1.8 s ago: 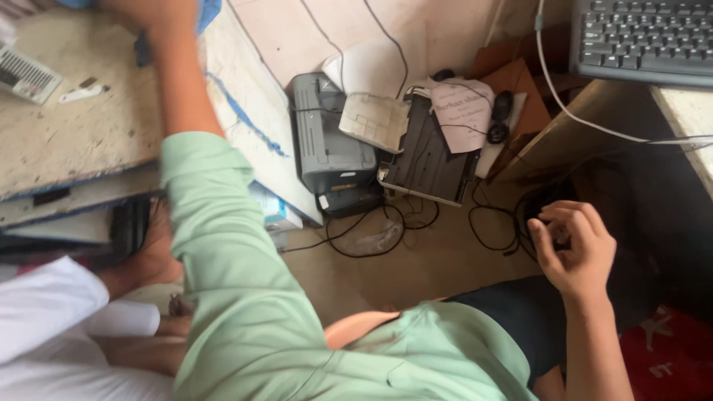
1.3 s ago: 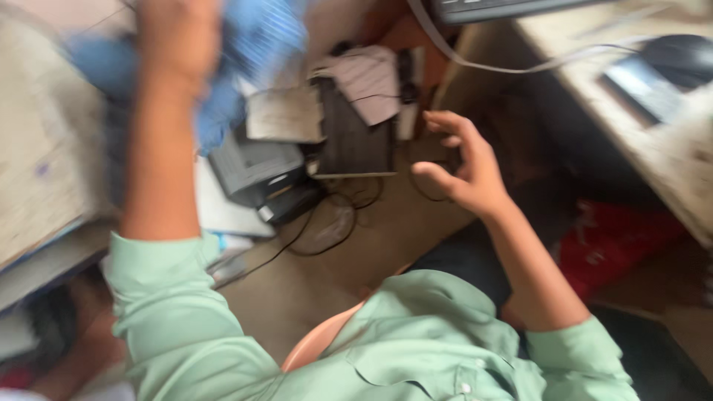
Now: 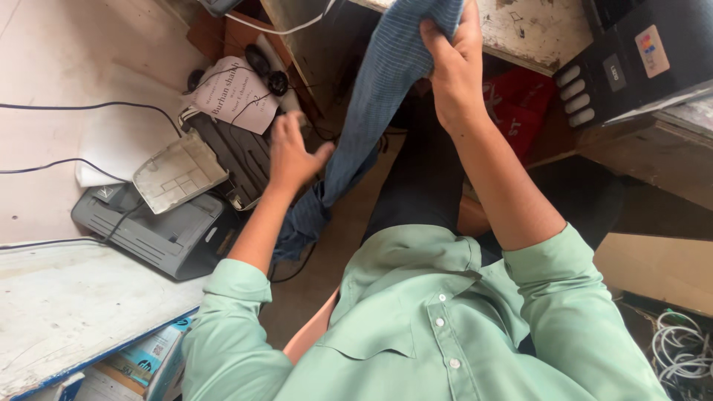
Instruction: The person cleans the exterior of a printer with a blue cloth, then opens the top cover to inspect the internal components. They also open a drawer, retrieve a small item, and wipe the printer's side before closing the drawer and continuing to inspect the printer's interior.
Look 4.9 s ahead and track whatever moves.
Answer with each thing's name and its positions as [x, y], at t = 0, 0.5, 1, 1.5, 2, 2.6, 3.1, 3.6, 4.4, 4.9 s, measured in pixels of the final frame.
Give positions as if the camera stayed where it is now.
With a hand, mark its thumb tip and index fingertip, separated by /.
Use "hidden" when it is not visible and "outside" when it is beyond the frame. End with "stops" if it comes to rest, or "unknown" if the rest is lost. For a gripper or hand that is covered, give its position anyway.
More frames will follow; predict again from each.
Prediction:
blue checked cloth: [365, 106] [352, 136] [348, 121] [366, 89] [382, 63] [420, 120] [385, 134] [462, 132] [363, 183] [355, 174]
wooden drawer: [674, 167] [674, 167] [674, 167] [674, 167] [674, 167] [674, 167] [674, 167] outside outside outside
left hand: [338, 151]/[307, 112] [297, 198]/[298, 190] [342, 114]/[332, 78] [342, 62]/[353, 67] [367, 50]/[371, 44] [411, 72]/[412, 65] [360, 60]/[359, 62] [443, 72]/[443, 29] [377, 83]/[363, 59] [362, 84]/[350, 71]

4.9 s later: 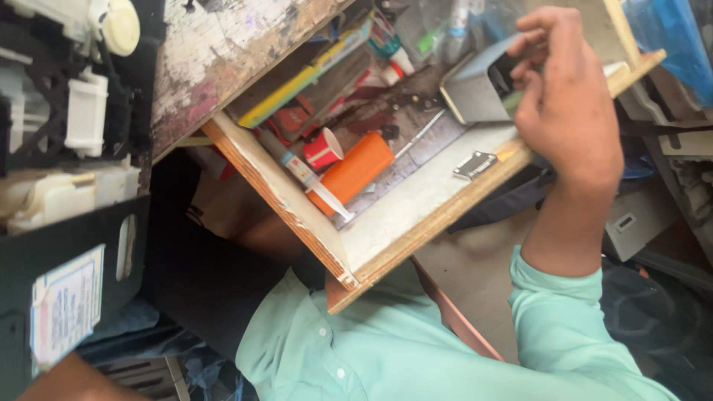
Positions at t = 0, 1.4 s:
blue checked cloth: [150, 345] [211, 250]
wooden drawer: [418, 145] [411, 159]
left hand: [9, 330]/outside [234, 233]/[198, 204]
right hand: [535, 76]/[529, 26] [606, 101]/[612, 85]

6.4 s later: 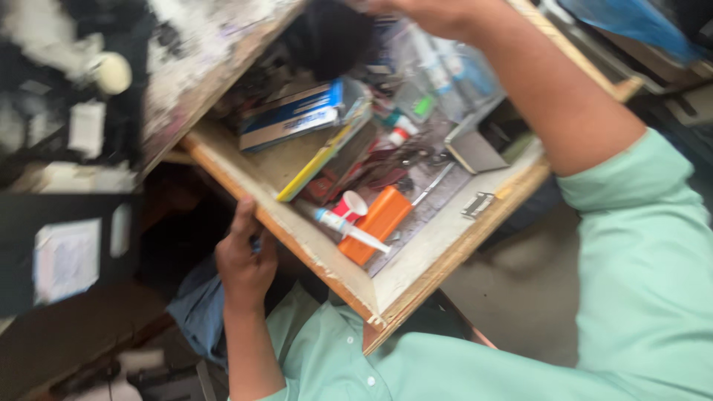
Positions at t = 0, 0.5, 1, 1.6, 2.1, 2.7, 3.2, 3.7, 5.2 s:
blue checked cloth: [200, 312] [186, 327] [188, 318] [188, 326] [201, 306] [208, 300] [210, 296] [202, 296] [207, 302]
wooden drawer: [396, 167] [394, 153] [396, 154] [392, 153] [389, 154] [376, 171] stops
square metal tin: [488, 139] [488, 139] [488, 139] [488, 139] [488, 139] [448, 179] [468, 128] [499, 112] [481, 151]
left hand: [267, 227]/[248, 193] [279, 220]/[251, 188] [281, 221]/[254, 188] [280, 218]/[256, 189] [267, 228]/[251, 196] [267, 230]/[242, 207] [267, 228]/[242, 206] [268, 229]/[250, 205] [272, 226]/[254, 206]
right hand: [364, 7]/[352, 2] [344, 64]/[321, 44] [346, 98]/[335, 60] [357, 45]/[352, 38] [492, 65]/[480, 37] [457, 150]/[451, 156] [506, 101]/[490, 100] [497, 83]/[488, 81] [475, 129]/[470, 120]

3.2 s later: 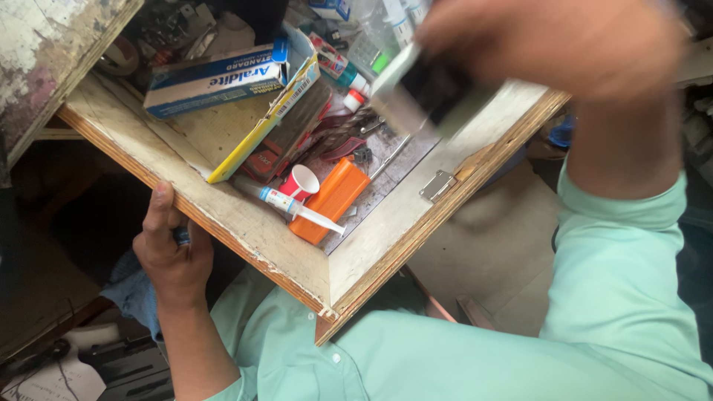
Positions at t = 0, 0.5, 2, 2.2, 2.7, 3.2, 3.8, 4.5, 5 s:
blue checked cloth: [131, 290] [123, 289] [130, 296] [126, 299] [114, 315] [105, 324] [109, 334] [102, 339] [100, 331]
wooden drawer: [323, 139] [328, 141] [324, 137] [332, 136] [341, 135] [339, 145] [350, 106] [333, 97] [333, 91]
square metal tin: [429, 89] [464, 68] [442, 116] [441, 108] [451, 95] [456, 87] [449, 68] [448, 57] [443, 66]
left hand: [201, 204]/[161, 185] [202, 205]/[172, 182] [207, 201]/[177, 184] [206, 201]/[177, 177] [216, 192]/[181, 166] [221, 186]/[177, 161] [220, 172]/[175, 136] [215, 166]/[169, 125] [215, 166]/[166, 123]
right hand: [471, 62]/[454, 59] [464, 35]/[454, 31] [436, 94]/[430, 82] [453, 97]/[446, 78] [443, 151]/[461, 128] [430, 146]/[487, 131] [417, 133]/[471, 110] [415, 126]/[474, 97] [431, 128]/[462, 85]

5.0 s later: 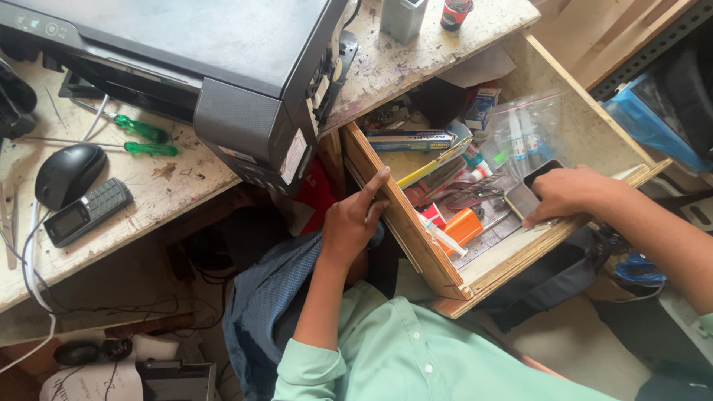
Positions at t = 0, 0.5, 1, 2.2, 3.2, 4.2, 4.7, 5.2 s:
blue checked cloth: [267, 295] [277, 296] [284, 290] [288, 288] [283, 292] [284, 283] stops
wooden drawer: [490, 167] [492, 177] [480, 178] [483, 177] [482, 176] [493, 175] stops
square metal tin: [533, 192] [536, 195] [539, 197] [545, 197] [533, 183] [511, 141] [513, 152] [512, 150]
left hand: [386, 203]/[386, 165] [384, 207]/[385, 173] [383, 209]/[382, 174] [383, 209]/[383, 175] [384, 208]/[383, 174] [381, 208]/[382, 175] stops
right hand: [527, 226]/[550, 204] [535, 225]/[555, 210] [572, 215]/[546, 215] [613, 194]/[572, 198] [569, 192]/[553, 181] [544, 170]/[556, 174] [539, 177]/[545, 181] [531, 182]/[516, 179]

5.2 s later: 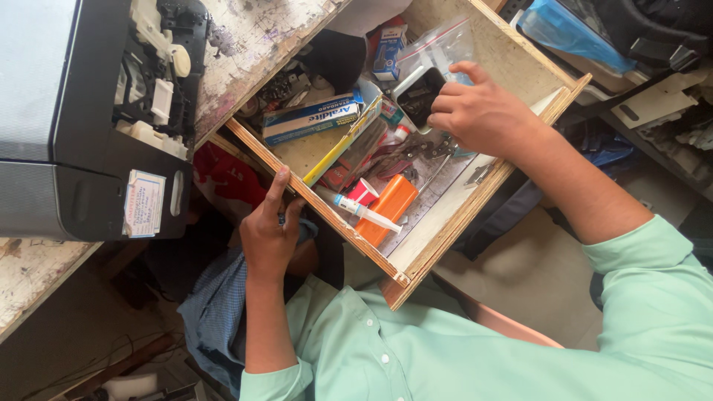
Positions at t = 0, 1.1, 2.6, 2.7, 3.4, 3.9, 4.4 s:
blue checked cloth: [214, 310] [212, 316] [211, 317] [209, 323] [188, 329] [242, 287] [264, 259]
wooden drawer: [401, 145] [399, 145] [407, 146] [405, 143] [329, 198] stops
square metal tin: [422, 97] [424, 93] [414, 94] [418, 88] [405, 120] stops
small razor blade: hidden hidden hidden hidden hidden [241, 242] [237, 205]
left hand: [300, 199]/[282, 166] [300, 198]/[283, 165] [297, 197]/[279, 163] [299, 196]/[281, 162] [224, 278]/[207, 201] [202, 273]/[179, 245] [206, 251]/[198, 246]
right hand: [452, 126]/[437, 125] [441, 121]/[438, 124] [412, 120]/[411, 93] [415, 111]/[415, 83] [299, 212]/[287, 208] [254, 247]/[250, 236] [245, 211]/[250, 205]

